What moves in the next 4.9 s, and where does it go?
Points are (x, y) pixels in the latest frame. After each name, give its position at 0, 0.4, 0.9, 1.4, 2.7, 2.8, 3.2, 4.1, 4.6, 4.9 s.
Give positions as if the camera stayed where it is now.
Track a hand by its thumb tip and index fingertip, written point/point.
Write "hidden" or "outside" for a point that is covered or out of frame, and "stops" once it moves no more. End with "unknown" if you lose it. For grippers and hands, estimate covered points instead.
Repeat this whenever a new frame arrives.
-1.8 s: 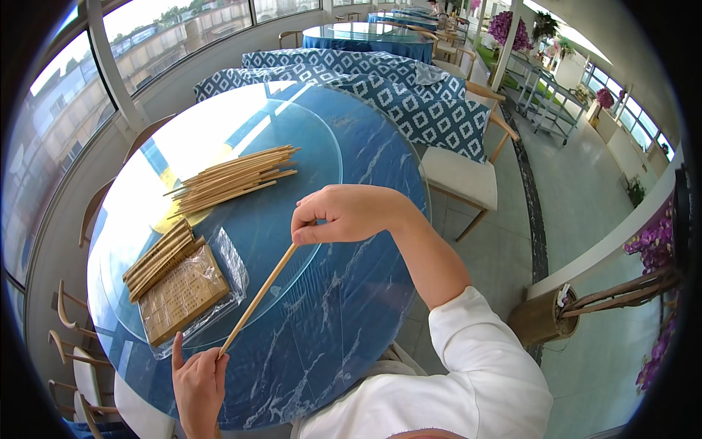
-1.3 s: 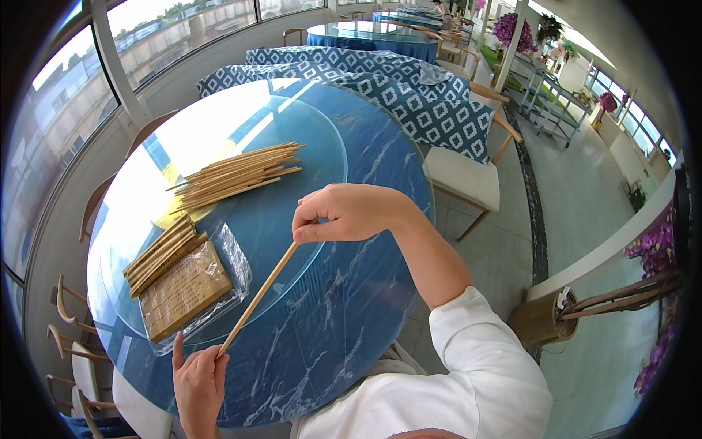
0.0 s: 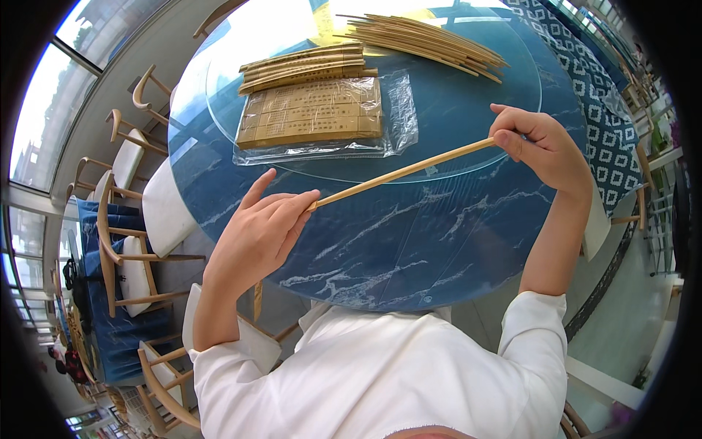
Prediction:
wooden chopstick: (411, 169) (391, 166) (388, 162) (393, 164) (402, 163) (407, 162) (434, 148) (444, 154) (448, 165) (446, 166)
brown paper chopstick sleeve: (263, 274) (241, 292) (246, 291) hidden hidden hidden (339, 171) (278, 222) (295, 215) (289, 220)
left hand: (303, 213)/(317, 199) (295, 219)/(303, 203) (293, 223)/(301, 202) (294, 222)/(304, 203) (302, 220)/(315, 205) (310, 216)/(322, 202) (333, 177)/(337, 169) (351, 170)/(349, 173) (359, 173)/(361, 179) (362, 177)/(361, 181)
right hand: (495, 135)/(496, 145) (476, 121)/(479, 136) (469, 108)/(475, 128) (476, 108)/(486, 131) (483, 112)/(492, 134) (486, 116)/(494, 132) (498, 137)/(493, 130) (507, 145)/(506, 140) (516, 154)/(511, 150) (516, 152)/(514, 157)

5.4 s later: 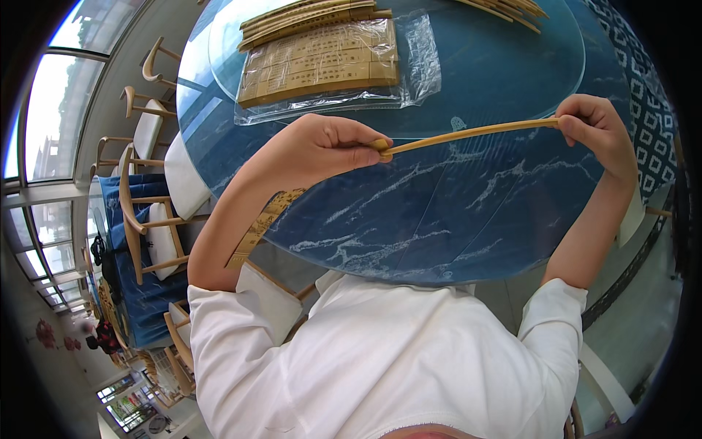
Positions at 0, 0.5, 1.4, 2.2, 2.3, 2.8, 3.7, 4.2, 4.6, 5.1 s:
wooden chopstick: (476, 132) (472, 137) (470, 131) (465, 139) (464, 140) (438, 147) (431, 148) (455, 125) (456, 113) (471, 97)
brown paper chopstick sleeve: (296, 192) (291, 197) (298, 195) (299, 201) (302, 202) (308, 203) (330, 201) (344, 199) (335, 183) (361, 152)
left hand: (374, 157)/(386, 146) (375, 160)/(387, 147) (375, 155)/(387, 143) (385, 157)/(374, 164) (386, 156)/(374, 166) (396, 156)/(382, 164) (399, 158)/(386, 169) (416, 149)/(401, 152) (420, 133)/(404, 131) (363, 169)/(356, 163)
right hand: (559, 117)/(556, 127) (551, 116)/(550, 134) (547, 112)/(546, 122) (541, 118)/(541, 125) (540, 117)/(540, 129) (516, 126)/(518, 124) (513, 107)/(503, 100) (547, 70)/(535, 73) (551, 60)/(541, 79) (566, 60)/(552, 62)

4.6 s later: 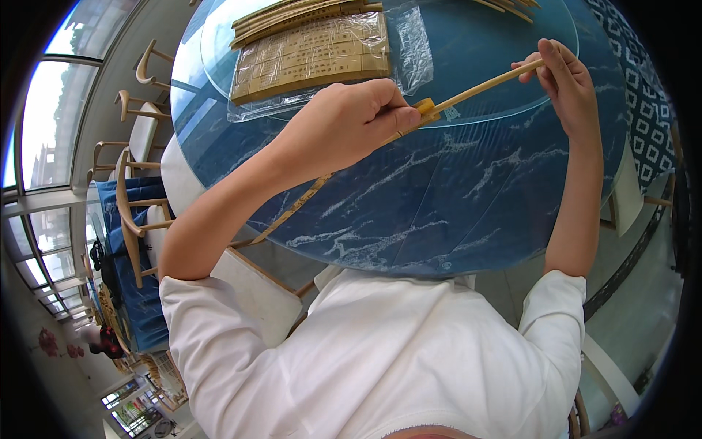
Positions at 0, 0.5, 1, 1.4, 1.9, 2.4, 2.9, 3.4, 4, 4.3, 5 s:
wooden chopstick: (450, 103) (465, 87) (460, 84) (440, 99) (424, 100) (410, 92) (407, 110) hidden hidden hidden hidden
brown paper chopstick sleeve: (329, 176) (355, 143) (356, 131) (346, 159) (344, 145) (331, 146) (368, 126) (347, 136) (287, 118) (294, 90) (307, 97)
wooden chopstick: hidden hidden hidden hidden hidden hidden hidden hidden outside outside (474, 53)
left hand: (414, 122)/(398, 121) (357, 161)/(351, 155) (360, 135)/(364, 139) (382, 136)/(379, 128) (378, 123)/(373, 119) (360, 122)/(353, 118) (358, 131)/(350, 129) (327, 147)/(322, 143) (334, 86)/(333, 76) (343, 59)/(342, 50) (351, 72)/(352, 67)
right hand: (544, 48)/(535, 67) (560, 48)/(546, 50) (558, 50)/(541, 48) (541, 51)/(523, 53) (484, 73)/(465, 72) (479, 70)/(469, 61) (425, 116)/(419, 105) (412, 84)/(404, 71) (500, 12)/(500, 11) (503, 24)/(503, 21) (567, 50)/(552, 41)

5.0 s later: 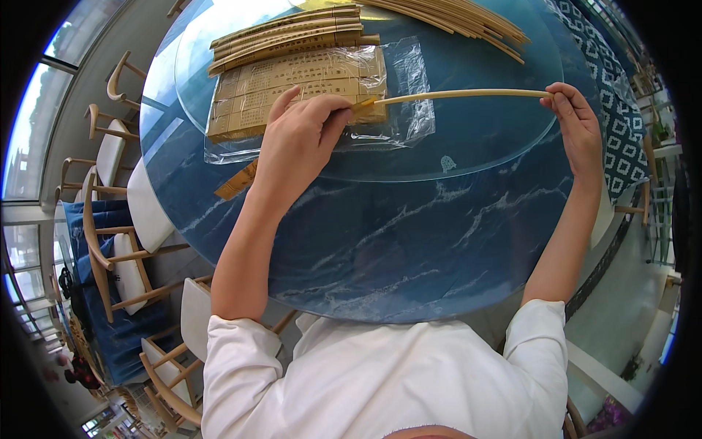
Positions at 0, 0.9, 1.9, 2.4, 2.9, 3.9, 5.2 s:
wooden chopstick: (466, 93) (462, 103) (430, 109) (423, 100) (407, 101) (379, 119) (395, 128)
left hand: (344, 114)/(344, 108) (354, 121)/(364, 107) (355, 120)/(366, 98) (352, 118)/(363, 96) (349, 115)/(359, 93) (334, 125)/(345, 103) (370, 133)/(386, 109)
right hand: (560, 94)/(546, 84) (546, 97)/(532, 94) (513, 101)/(501, 101) (519, 91)/(512, 86) (505, 95)/(497, 88) (452, 116)/(448, 106) (415, 150)/(406, 128)

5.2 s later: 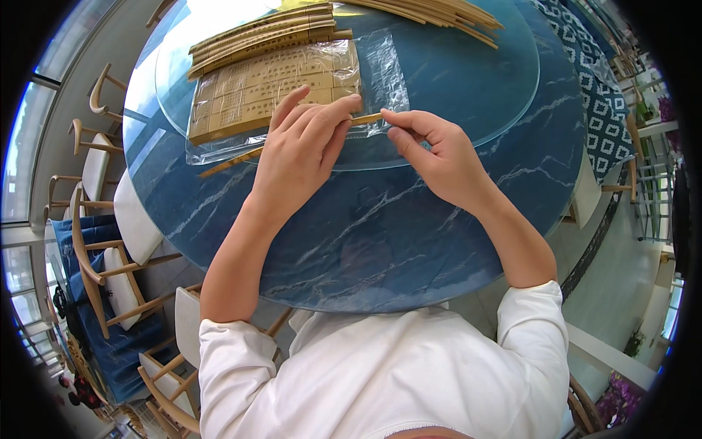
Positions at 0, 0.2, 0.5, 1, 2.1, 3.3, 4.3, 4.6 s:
brown paper chopstick sleeve: (274, 146) (275, 151) (277, 147) (283, 152) (283, 151) (281, 155) (327, 142) (318, 128)
wooden chopstick: (371, 117) (371, 121) (367, 119) (371, 119) (350, 122) (362, 122) hidden hidden
left hand: (346, 123)/(360, 98) (351, 126)/(365, 101) (347, 124)/(361, 98) (346, 125)/(361, 98) (326, 126)/(338, 105) (340, 128)/(352, 104) (337, 149)/(345, 129) (295, 143)/(304, 118)
right hand: (392, 137)/(382, 117) (389, 139)/(378, 118) (384, 140)/(372, 119) (389, 135)/(377, 118) (370, 137)/(353, 124) (381, 137)/(363, 124) (404, 136)/(404, 121) (389, 124)/(388, 112)

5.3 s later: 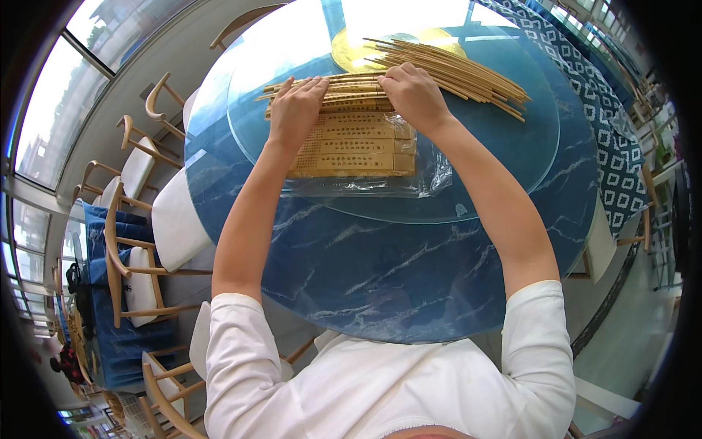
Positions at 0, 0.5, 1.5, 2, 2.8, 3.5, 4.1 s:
brown paper chopstick sleeve: hidden hidden (342, 144) (351, 148) (415, 127) (380, 157) (392, 136)
left hand: (323, 91)/(325, 80) (326, 102)/(325, 83) (390, 171)/(382, 145) (389, 170)/(381, 144) (425, 172)/(385, 100) (419, 170)/(414, 139) (415, 150)/(422, 124)
right hand: (390, 88)/(382, 83) (409, 82)/(403, 69) (414, 150)/(414, 142) (423, 137)/(420, 130) (464, 120)/(467, 83) (459, 148)/(451, 154) (451, 162)/(461, 133)

